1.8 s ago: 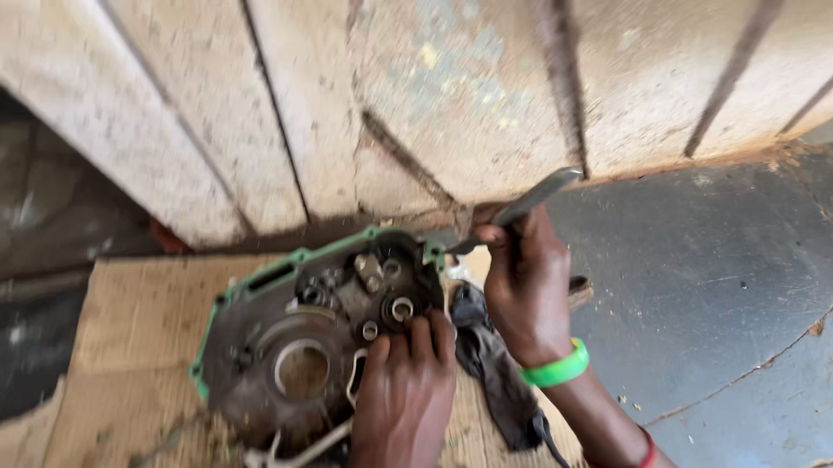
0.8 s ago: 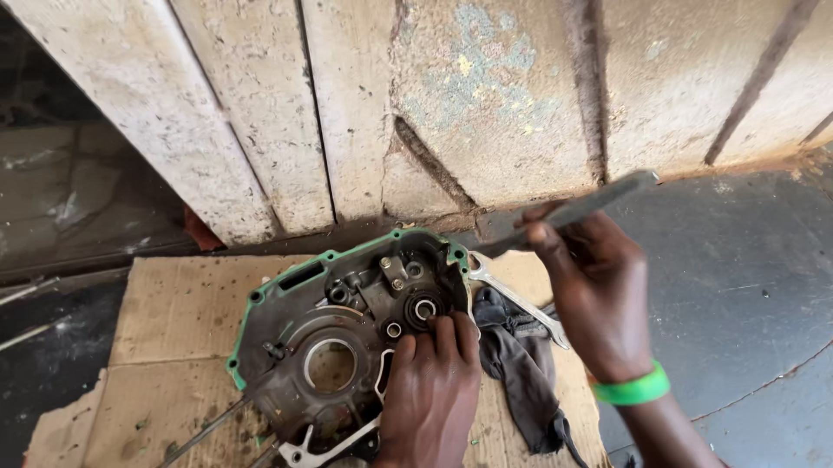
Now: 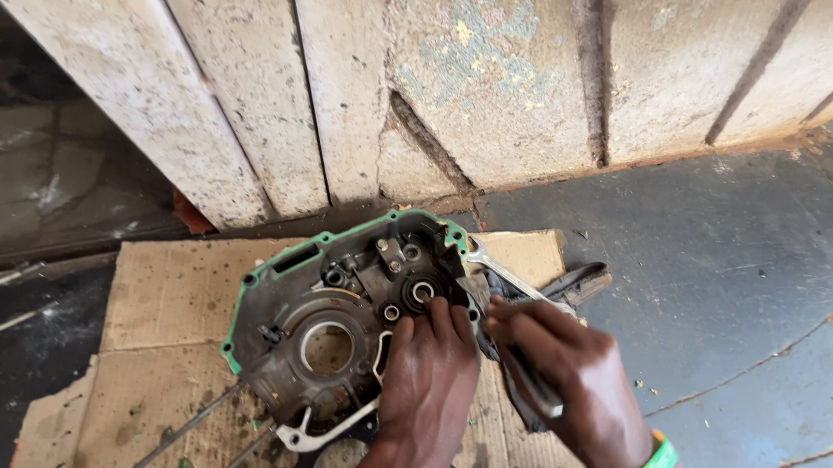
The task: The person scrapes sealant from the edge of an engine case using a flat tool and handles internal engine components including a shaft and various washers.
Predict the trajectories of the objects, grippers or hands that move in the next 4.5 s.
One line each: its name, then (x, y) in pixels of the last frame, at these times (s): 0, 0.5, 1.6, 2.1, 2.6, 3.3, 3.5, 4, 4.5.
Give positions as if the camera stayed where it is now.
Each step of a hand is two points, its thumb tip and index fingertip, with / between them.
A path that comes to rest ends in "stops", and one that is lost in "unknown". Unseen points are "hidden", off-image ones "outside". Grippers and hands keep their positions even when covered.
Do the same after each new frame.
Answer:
flat metal scraper: (510, 348) (581, 240) (543, 237) (574, 244) (592, 231) (589, 221) (566, 263) (503, 332) (489, 304)
engine case half with green gasket: (349, 325) (351, 322) (350, 323) (349, 327) (351, 321) (355, 312) (358, 311) (350, 328) (345, 325)
left hand: (450, 346)/(441, 333) (449, 345)/(441, 334) (445, 346)/(442, 335) (445, 348)/(439, 336) (478, 322)/(443, 335) (482, 317)/(450, 319) (492, 310)/(423, 262) (491, 324)/(416, 255) (489, 316)/(411, 247)
right hand: (509, 352)/(496, 325) (554, 248)/(562, 242) (519, 255)/(516, 245) (530, 252)/(537, 240) (616, 232)/(608, 231) (618, 241)/(602, 235) (594, 287)/(580, 255) (526, 384)/(506, 345) (538, 390)/(498, 325)

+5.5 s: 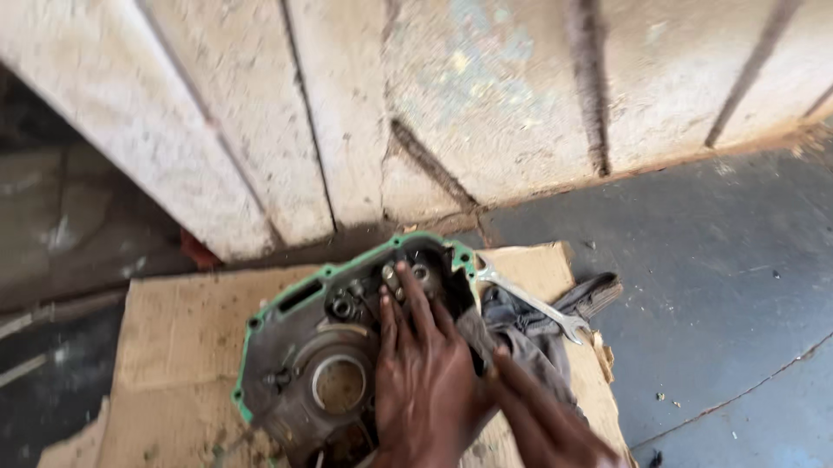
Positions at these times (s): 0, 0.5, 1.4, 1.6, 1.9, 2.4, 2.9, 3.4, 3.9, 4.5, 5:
flat metal scraper: (484, 343) (609, 288) (553, 328) (561, 321) (557, 313) (624, 272) (572, 279) (542, 253) (528, 271) (541, 282) (544, 293)
engine case half with green gasket: (358, 356) (368, 344) (371, 343) (371, 343) (371, 343) (371, 343) (362, 344) (356, 347) (364, 338) (358, 345) (358, 349)
left hand: (508, 349)/(422, 277) (504, 326)/(442, 286) (409, 294)/(404, 260) (384, 268)/(378, 242) (401, 273)/(395, 238) (530, 334)/(534, 324) (428, 319)/(419, 263) (426, 328)/(449, 257) (426, 322)/(449, 249) (427, 327)/(448, 249) (427, 329)/(450, 253)
right hand: (525, 400)/(499, 358) (638, 316)/(605, 286) (557, 312)/(536, 288) (564, 306)/(547, 289) (555, 313)/(548, 294) (608, 297)/(604, 265) (505, 321)/(518, 292) (487, 318)/(498, 307) (485, 317)/(490, 316) (488, 330)/(495, 325) (490, 342)/(495, 337)

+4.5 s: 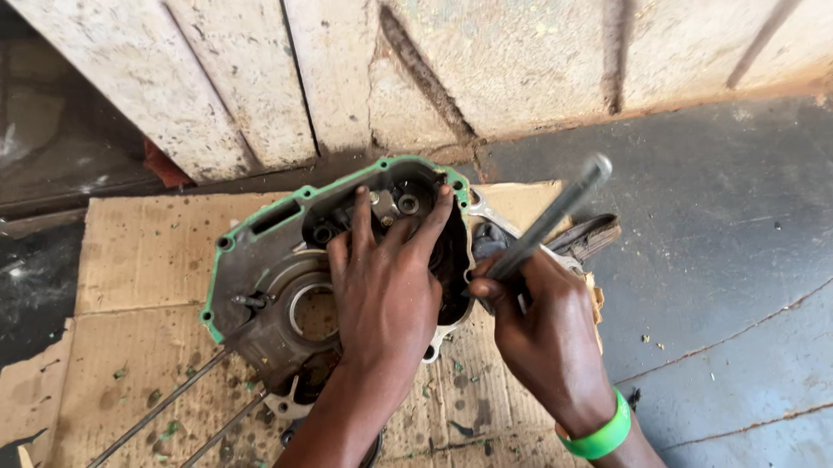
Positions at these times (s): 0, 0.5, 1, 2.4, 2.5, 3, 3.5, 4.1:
flat metal scraper: (540, 227) (542, 240) (546, 223) (616, 287) (615, 300) (663, 328) (618, 324) (553, 283)
engine case half with green gasket: (340, 286) (340, 291) (338, 287) (338, 311) (338, 311) (352, 330) (348, 321) (348, 321)
left hand: (416, 274)/(441, 191) (415, 275)/(443, 195) (417, 279)/(437, 198) (409, 269)/(422, 230) (410, 276)/(417, 243) (445, 292)/(442, 260) (518, 288)/(507, 279) (456, 252)/(391, 227)
right hand: (479, 277)/(487, 272) (481, 290)/(487, 285) (490, 281)/(495, 274) (564, 279)/(564, 273) (562, 287)/(564, 278) (597, 322)/(593, 298) (581, 337)/(547, 280) (564, 325)/(537, 268)

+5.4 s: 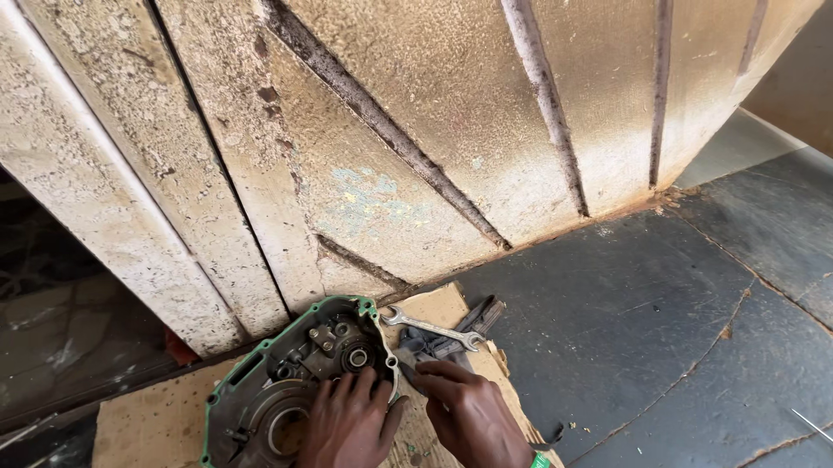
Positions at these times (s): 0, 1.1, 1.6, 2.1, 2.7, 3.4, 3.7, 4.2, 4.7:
flat metal scraper: (411, 372) (409, 353) (397, 357) (398, 355) (396, 349) (404, 349) (396, 353) (393, 343) (390, 341)
engine case half with green gasket: (303, 396) (306, 389) (306, 366) (308, 396) (303, 401) (305, 400) (299, 399) (302, 392) (303, 392)
left hand: (401, 403)/(382, 392) (394, 400)/(383, 382) (388, 399)/(384, 375) (397, 402)/(384, 392) (397, 403)/(386, 387) (400, 404)/(386, 395) (392, 407)/(382, 400) (379, 410)/(376, 411) (376, 409)/(378, 408)
right hand: (433, 398)/(417, 375) (436, 386)/(420, 369) (412, 385)/(401, 376) (420, 400)/(402, 375) (421, 406)/(401, 363) (434, 372)/(406, 362) (435, 387)/(403, 363) (432, 373)/(403, 355) (431, 369)/(397, 354)

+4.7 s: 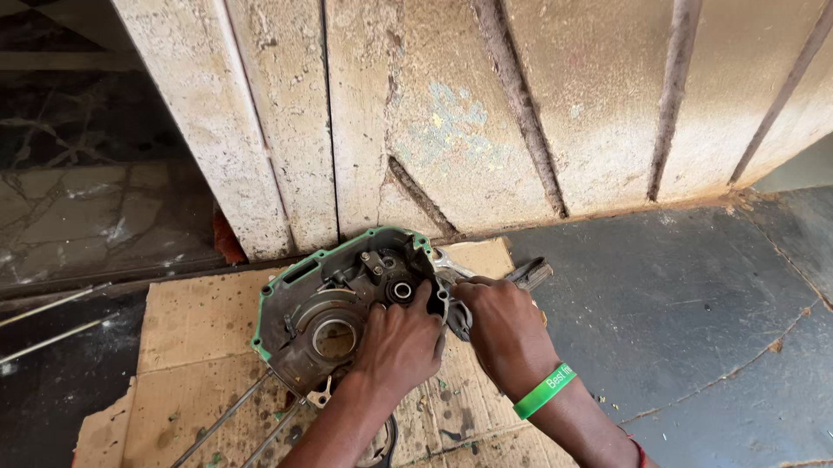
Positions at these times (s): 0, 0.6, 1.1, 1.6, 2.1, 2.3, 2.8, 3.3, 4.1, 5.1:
flat metal scraper: (450, 279) (453, 281) (455, 278) (456, 276) (494, 325) (514, 297) (511, 290) (519, 281) (527, 278) (526, 276)
left hand: (418, 346)/(419, 345) (416, 342)/(421, 337) (418, 339)/(423, 333) (424, 345)/(422, 343) (430, 334)/(422, 329) (444, 340)/(414, 342) (314, 332)/(329, 283) (263, 315)/(316, 299) (268, 275)/(281, 267) (266, 325)/(302, 299)
right hand: (490, 314)/(455, 294) (492, 306)/(457, 282) (489, 307)/(458, 280) (492, 304)/(457, 282) (503, 337)/(495, 306) (511, 308)/(513, 286) (510, 299)/(511, 281) (520, 292)/(519, 274) stops

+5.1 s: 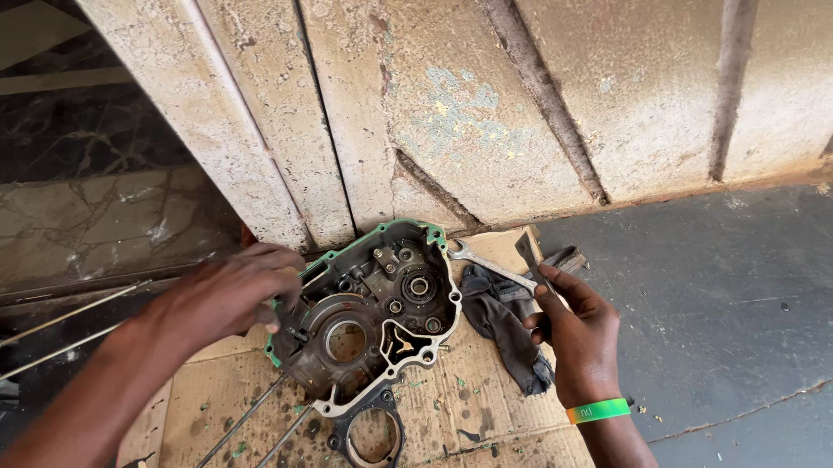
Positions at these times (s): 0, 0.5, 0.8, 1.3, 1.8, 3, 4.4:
left hand: (270, 327)/(305, 302) (261, 332)/(313, 300) (262, 343)/(300, 302) (246, 313)/(295, 304) (236, 341)/(222, 300) (225, 315)/(243, 258) (274, 324)/(226, 240)

